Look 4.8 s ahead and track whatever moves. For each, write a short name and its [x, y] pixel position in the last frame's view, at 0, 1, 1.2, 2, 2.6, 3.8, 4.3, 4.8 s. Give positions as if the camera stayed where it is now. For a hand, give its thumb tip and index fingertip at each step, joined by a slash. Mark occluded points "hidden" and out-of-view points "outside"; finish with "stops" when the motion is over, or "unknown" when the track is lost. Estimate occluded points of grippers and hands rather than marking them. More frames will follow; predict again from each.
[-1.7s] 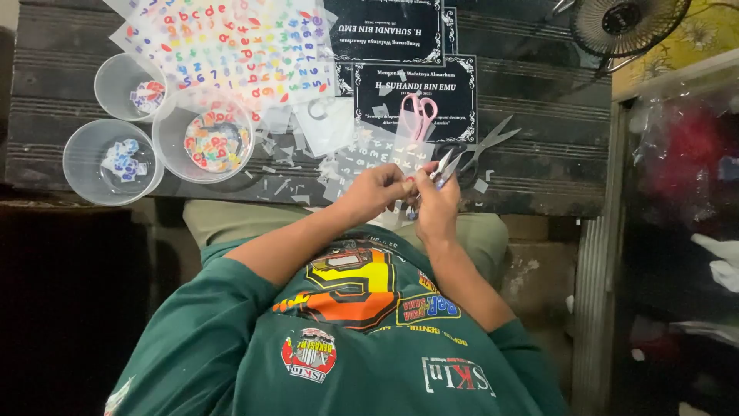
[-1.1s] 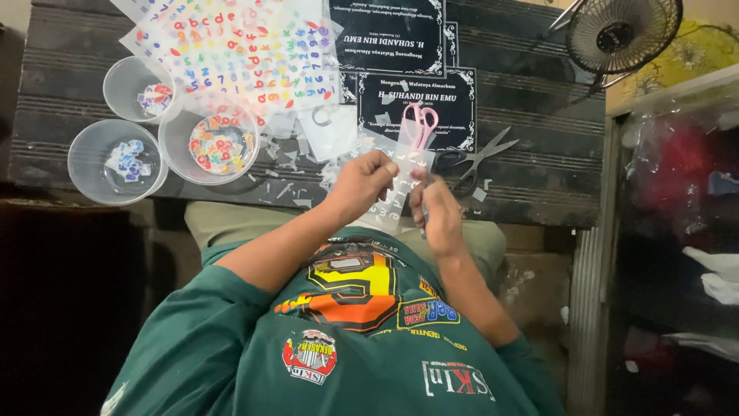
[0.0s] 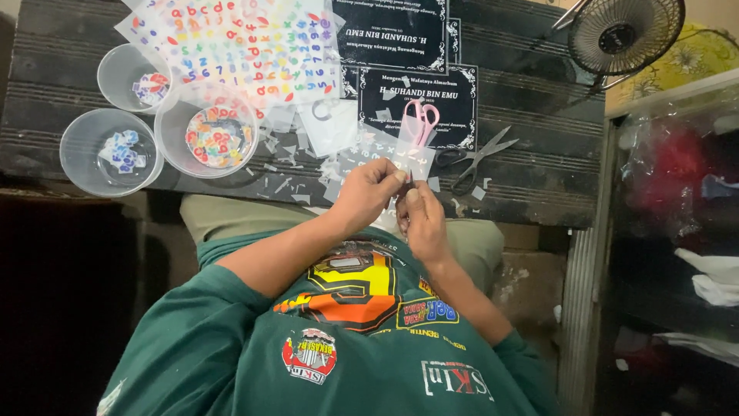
small purple-handled scissors: [410, 191] [411, 189] [412, 189] [411, 191] [410, 222] [407, 195] stops
tiny red letter sticker cutout: [405, 176] [407, 177] [407, 177] [406, 178] [391, 163] [402, 176] stops
left hand: [399, 174]/[399, 184] [400, 173]/[401, 185] [400, 174]/[401, 184] [402, 176]/[401, 186] [387, 163]/[388, 173] [397, 176]/[398, 188] [405, 180]/[404, 197] [399, 177]/[400, 191]
right hand: [415, 186]/[400, 210] [416, 186]/[401, 208] [417, 185]/[402, 209] [416, 186]/[401, 209] [418, 209]/[395, 214] [415, 197]/[393, 205] stops

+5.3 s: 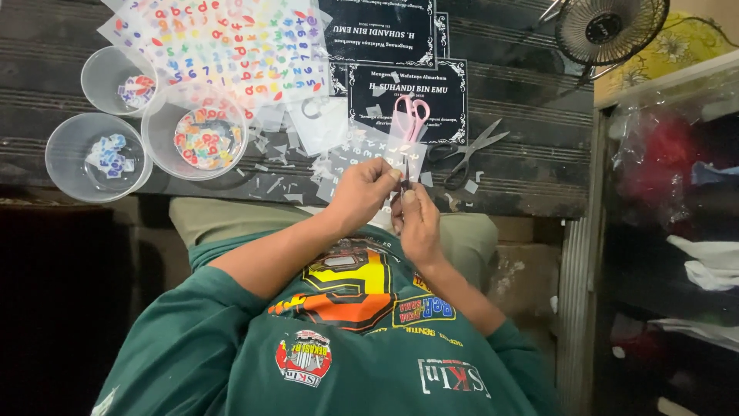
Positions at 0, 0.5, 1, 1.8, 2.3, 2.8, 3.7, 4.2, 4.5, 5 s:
left hand: [394, 171]/[393, 186] [394, 171]/[393, 186] [395, 172]/[392, 186] [395, 175]/[392, 183] [396, 174]/[392, 181] [399, 176]/[394, 183] [403, 178]/[397, 171] stops

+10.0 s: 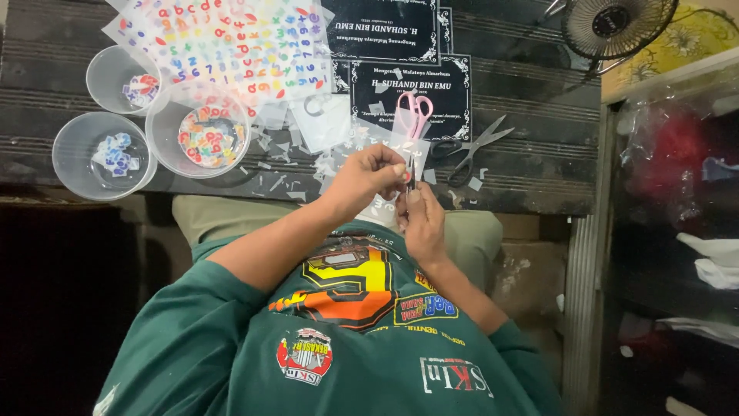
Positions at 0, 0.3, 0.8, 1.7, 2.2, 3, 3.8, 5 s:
small purple-handled scissors: [411, 184] [413, 183] [410, 184] [412, 184] [412, 183] [413, 182] [413, 183] [395, 193]
tiny red letter sticker cutout: [405, 177] [406, 175] [406, 173] [407, 174] [408, 174] [408, 174] [408, 176] [390, 155]
left hand: [403, 169]/[405, 166] [409, 179]/[401, 180] [402, 168]/[402, 179] [402, 169]/[401, 181] [403, 171]/[402, 181] [402, 170]/[401, 180] [405, 172]/[402, 183] [384, 153]/[384, 161]
right hand: [416, 190]/[398, 203] [416, 190]/[399, 200] [415, 192]/[396, 202] [418, 191]/[397, 202] [417, 191]/[397, 204] [419, 190]/[400, 204] [420, 190]/[401, 206] [402, 194]/[381, 206]

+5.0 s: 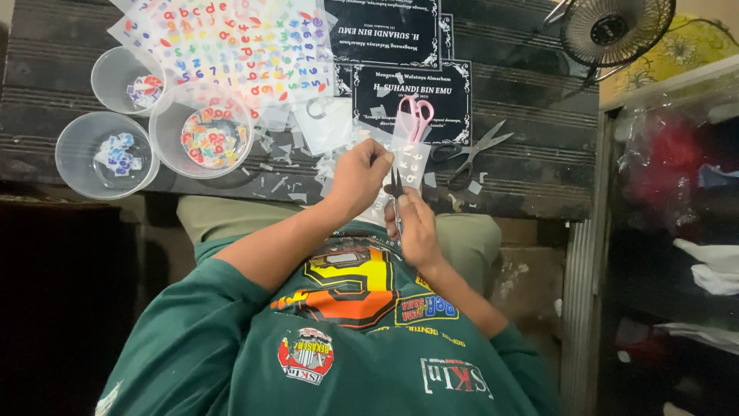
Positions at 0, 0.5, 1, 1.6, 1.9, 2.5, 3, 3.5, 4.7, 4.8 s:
small purple-handled scissors: [396, 195] [402, 193] [409, 188] stops
tiny red letter sticker cutout: [391, 157] [399, 171] [406, 181] [408, 182] [407, 182] [407, 184] [409, 183] [406, 185] [398, 178] [398, 177]
left hand: [386, 155]/[385, 163] [395, 170]/[391, 176] [403, 179]/[398, 189] [403, 181]/[399, 189] [404, 179]/[398, 188] [405, 184]/[399, 190] [404, 183]/[401, 190] [401, 183]/[396, 190] [398, 177]/[395, 173] [398, 177]/[397, 172]
right hand: [403, 196]/[382, 208] [411, 193]/[391, 207] [417, 193]/[398, 205] [419, 193]/[398, 202] [418, 191]/[400, 206] [416, 194]/[398, 207] [419, 193]/[398, 206] [417, 190]/[400, 203] [418, 193]/[398, 198] [414, 191]/[395, 207]

